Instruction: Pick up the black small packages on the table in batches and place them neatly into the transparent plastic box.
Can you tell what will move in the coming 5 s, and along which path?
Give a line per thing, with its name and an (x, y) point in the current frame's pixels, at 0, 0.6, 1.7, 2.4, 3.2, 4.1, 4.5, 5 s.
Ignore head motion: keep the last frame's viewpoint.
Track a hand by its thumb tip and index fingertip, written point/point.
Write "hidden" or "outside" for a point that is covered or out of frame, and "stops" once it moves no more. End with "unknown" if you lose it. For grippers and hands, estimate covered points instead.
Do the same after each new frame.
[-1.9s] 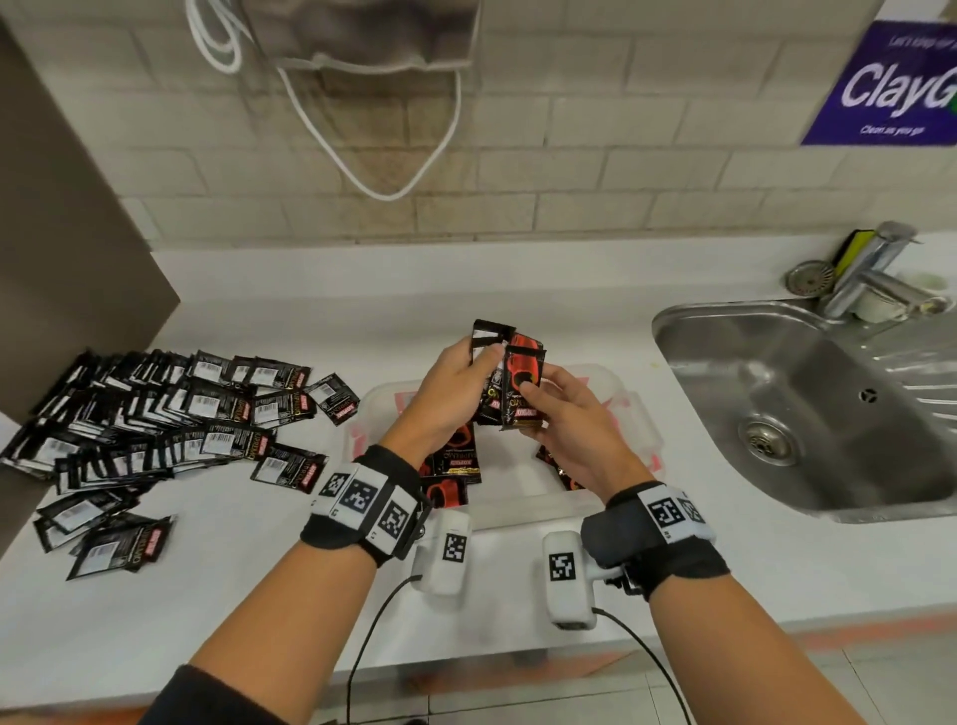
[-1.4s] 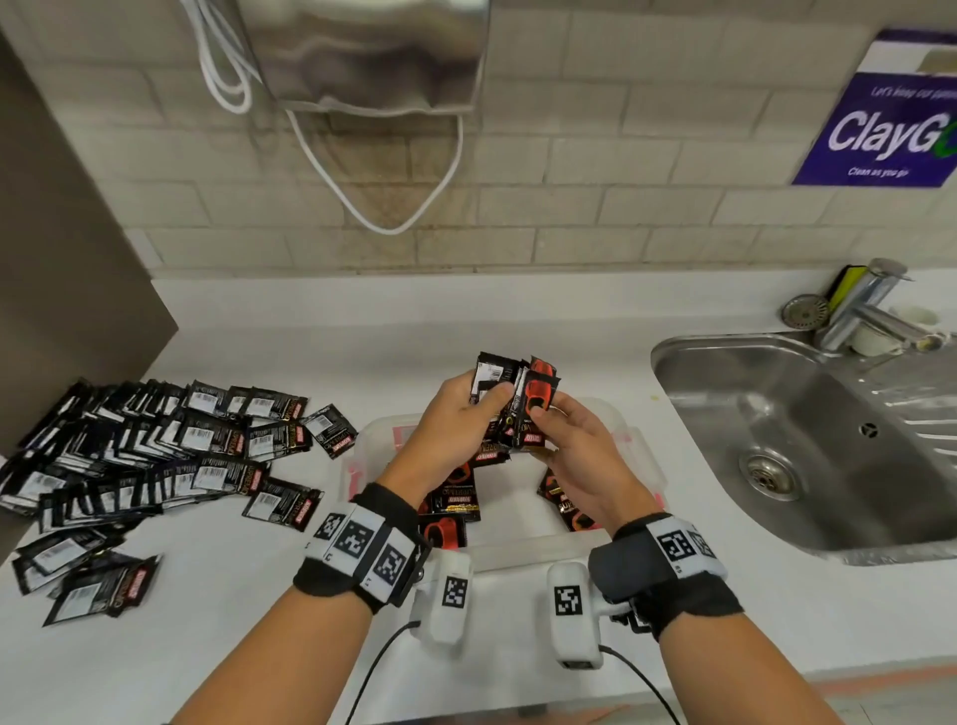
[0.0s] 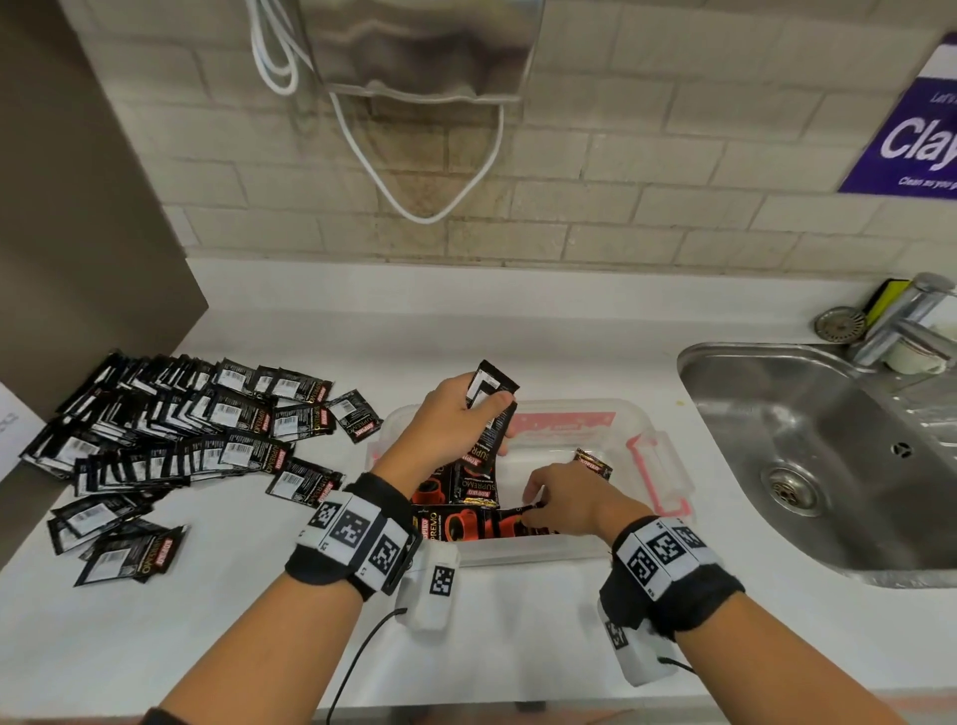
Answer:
bunch of black and red sachets: (490, 410) (532, 411) (518, 467) (504, 478) stops
small stack of black sachets: (132, 553) (132, 553) (132, 553) (132, 553) (152, 549) (260, 521) (258, 537) (270, 476)
black sachet with barcode: (304, 481) (304, 481) (304, 481) (304, 481) (278, 481) (293, 485) (270, 504) (273, 464)
left hand: (507, 390)/(508, 393) (528, 379)/(515, 389) (500, 465)/(502, 456) (353, 413)/(368, 408) (139, 559)/(101, 527) (258, 528)/(208, 489) (244, 523)/(247, 500) (258, 469)/(279, 448)
right hand: (519, 514)/(526, 499) (537, 418)/(525, 412) (528, 469)/(541, 484) (471, 414)/(473, 403) (282, 519)/(298, 469) (303, 494)/(308, 474) (276, 522)/(295, 493) (255, 490)/(283, 449)

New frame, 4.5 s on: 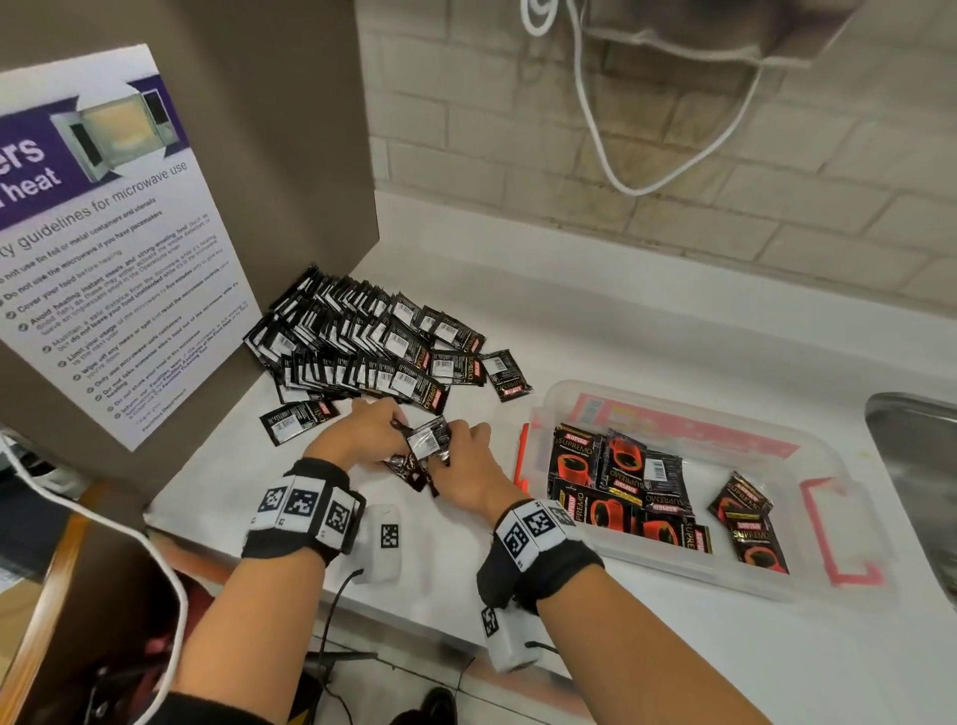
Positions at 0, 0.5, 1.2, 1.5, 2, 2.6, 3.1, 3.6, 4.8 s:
small stack of black sachets: (408, 463) (441, 413) (647, 417) (719, 443) (746, 443) (705, 484) (692, 493) (691, 488) hidden
black sachet with barcode: (428, 438) (449, 403) hidden hidden hidden hidden hidden hidden hidden
left hand: (402, 448)/(404, 427) (434, 404)/(456, 390) (643, 383)/(691, 358) (709, 413)/(758, 401) (743, 491)/(765, 411) (687, 529)/(699, 448) (668, 506)/(678, 466) (666, 510)/(679, 462) (388, 353)/(392, 347)
right hand: (431, 456)/(445, 434) (429, 423)/(452, 391) (627, 425)/(616, 399) (688, 438)/(672, 409) (715, 418)/(700, 410) (719, 444)/(695, 465) (705, 485)/(700, 499) (705, 481)/(697, 496) (506, 395)/(502, 373)

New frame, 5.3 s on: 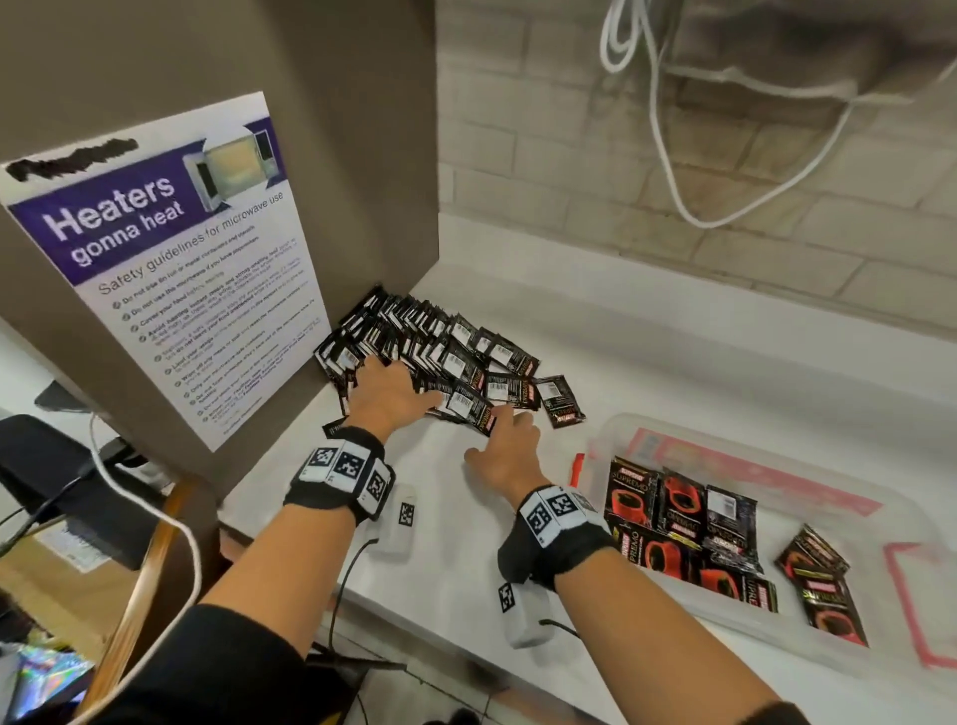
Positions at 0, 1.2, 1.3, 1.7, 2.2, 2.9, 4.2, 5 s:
stack of black sachets: (453, 404) (458, 415) (459, 415) (510, 360) (735, 389) (805, 419) (717, 441) (683, 467)
left hand: (441, 393)/(399, 386) (454, 396)/(439, 358) (447, 395)/(434, 354) (532, 367)/(521, 339) (729, 410)/(738, 385) (873, 466)/(839, 433) (710, 484)/(715, 438) (640, 463)/(693, 440)
right hand: (470, 449)/(495, 415) (459, 445)/(472, 406) (453, 439)/(483, 394) (476, 388)/(512, 350) (695, 398)/(699, 387) (744, 423)/(783, 386) (722, 453)/(725, 436) (697, 487)/(712, 466)

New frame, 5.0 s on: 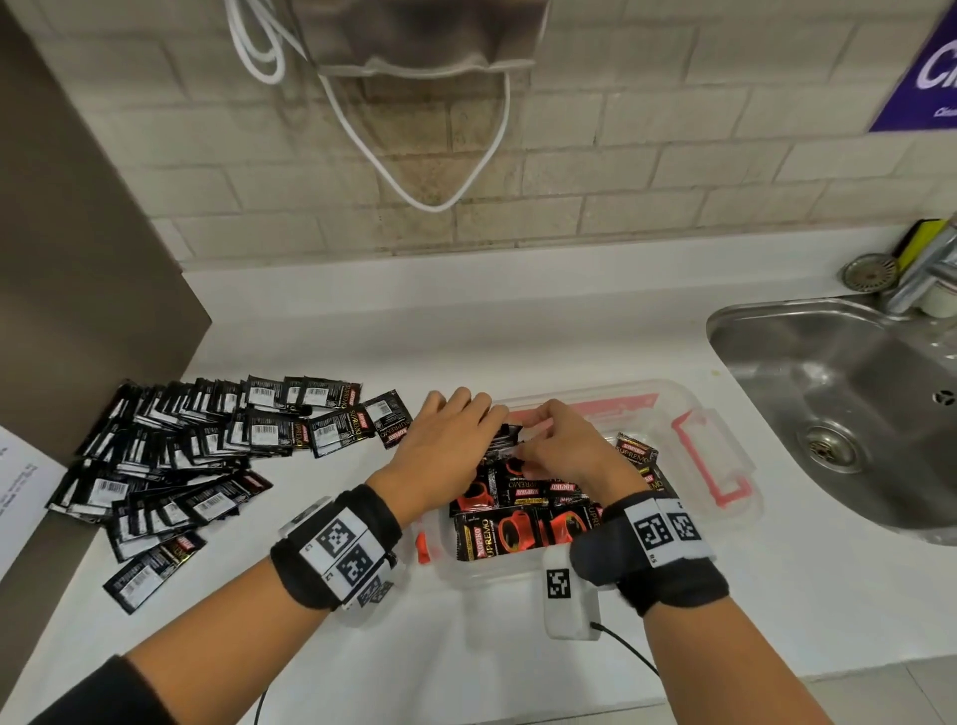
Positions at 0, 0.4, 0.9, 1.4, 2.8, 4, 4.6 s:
stack of black sachets: (501, 439) (494, 442) (492, 443) (492, 445) (490, 441) (462, 439) (462, 439)
stack of black sachets: (185, 508) (185, 508) (185, 508) (185, 508) (185, 508) (250, 501) (255, 503)
left hand: (464, 453)/(500, 411) (461, 462)/(488, 419) (459, 448)/(490, 416) (469, 447)/(490, 415) (480, 449)/(488, 403) (196, 481)/(134, 493) (209, 503)/(181, 483)
right hand: (516, 452)/(524, 426) (515, 458)/(517, 436) (504, 443)/(512, 424) (503, 441)/(508, 428) (522, 435)/(528, 422) (240, 512)/(228, 481) (238, 512)/(215, 495)

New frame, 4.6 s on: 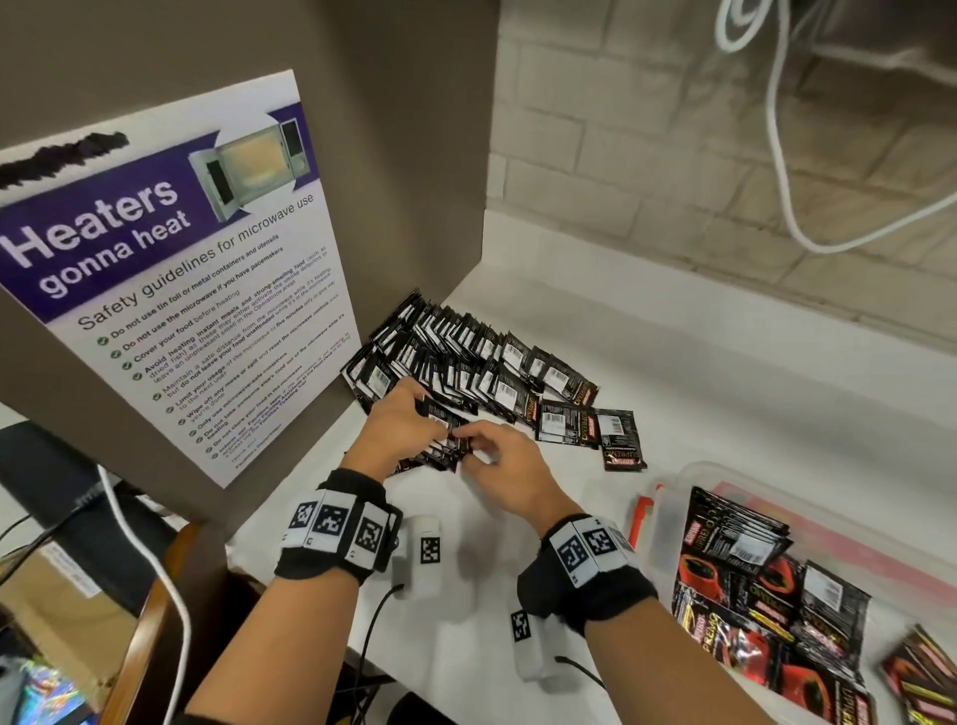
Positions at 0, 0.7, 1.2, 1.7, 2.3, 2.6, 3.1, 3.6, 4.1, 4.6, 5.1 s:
stack of black sachets: (441, 433) (607, 388) (779, 444) (810, 526) (773, 576) (764, 565) (764, 556) (769, 556) (734, 542) stops
stack of black sachets: (369, 375) (369, 375) (369, 375) (369, 375) (369, 375) (369, 375) (369, 375) (369, 375) (369, 375) (376, 369) (398, 417)
left hand: (441, 431)/(427, 401) (591, 398)/(616, 353) (745, 452)/(768, 409) (787, 542)/(799, 508) (733, 578)/(774, 542) (725, 590)/(767, 537) (713, 574)/(776, 502) (727, 585)/(768, 496) (671, 492)/(667, 413) (407, 386)/(370, 353) (402, 391)/(363, 348)
right hand: (465, 457)/(453, 430) (610, 399)/(636, 350) (767, 470)/(801, 413) (799, 553)/(833, 501) (757, 600)/(789, 564) (748, 607)/(786, 561) (747, 592)/(793, 533) (747, 596)/(766, 535) (766, 494)/(798, 457) (476, 477)/(479, 439) (383, 462)/(392, 411)

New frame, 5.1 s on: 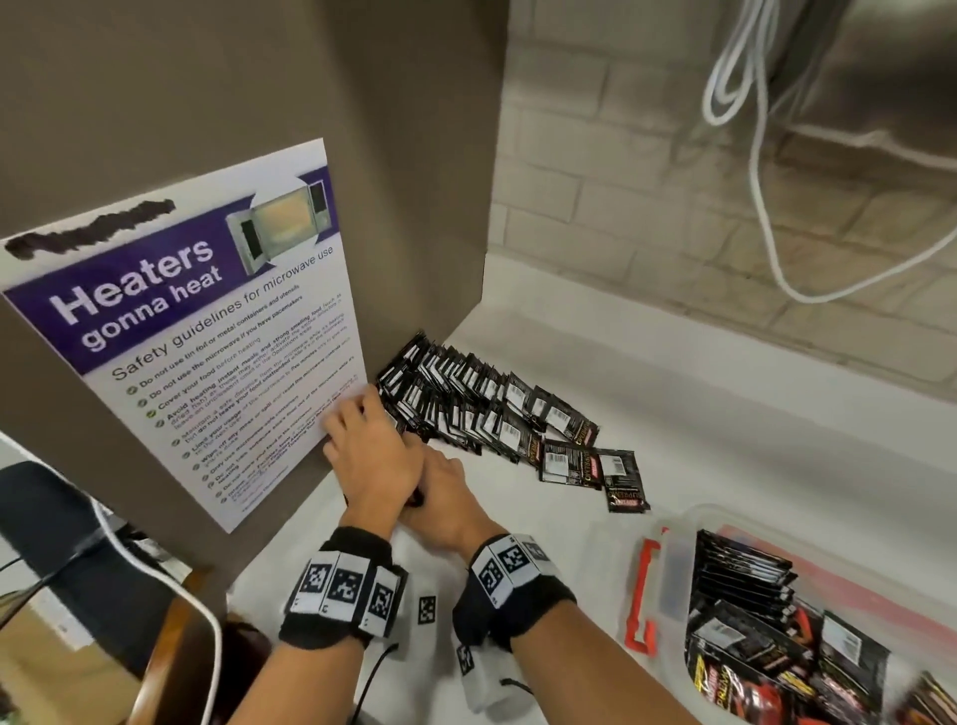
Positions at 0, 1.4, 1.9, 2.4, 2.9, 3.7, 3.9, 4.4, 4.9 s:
stack of black sachets: (401, 456) (385, 438) (454, 384) (659, 418) (797, 642) (779, 650) (780, 634) (776, 641) (744, 674)
left hand: (408, 432)/(370, 388) (383, 428)/(365, 407) (457, 386)/(431, 358) (638, 425)/(641, 385) (778, 648)/(803, 605) (747, 671)/(769, 616) (750, 682)/(803, 575) (758, 686)/(789, 566) (601, 503)/(622, 495)
right hand: (388, 503)/(396, 452) (418, 489)/(402, 454) (472, 393)/(476, 355) (674, 442)/(697, 370) (801, 665)/(814, 615) (782, 696)/(819, 637) (771, 691)/(793, 605) (779, 684)/(777, 609) (734, 539)/(733, 522)

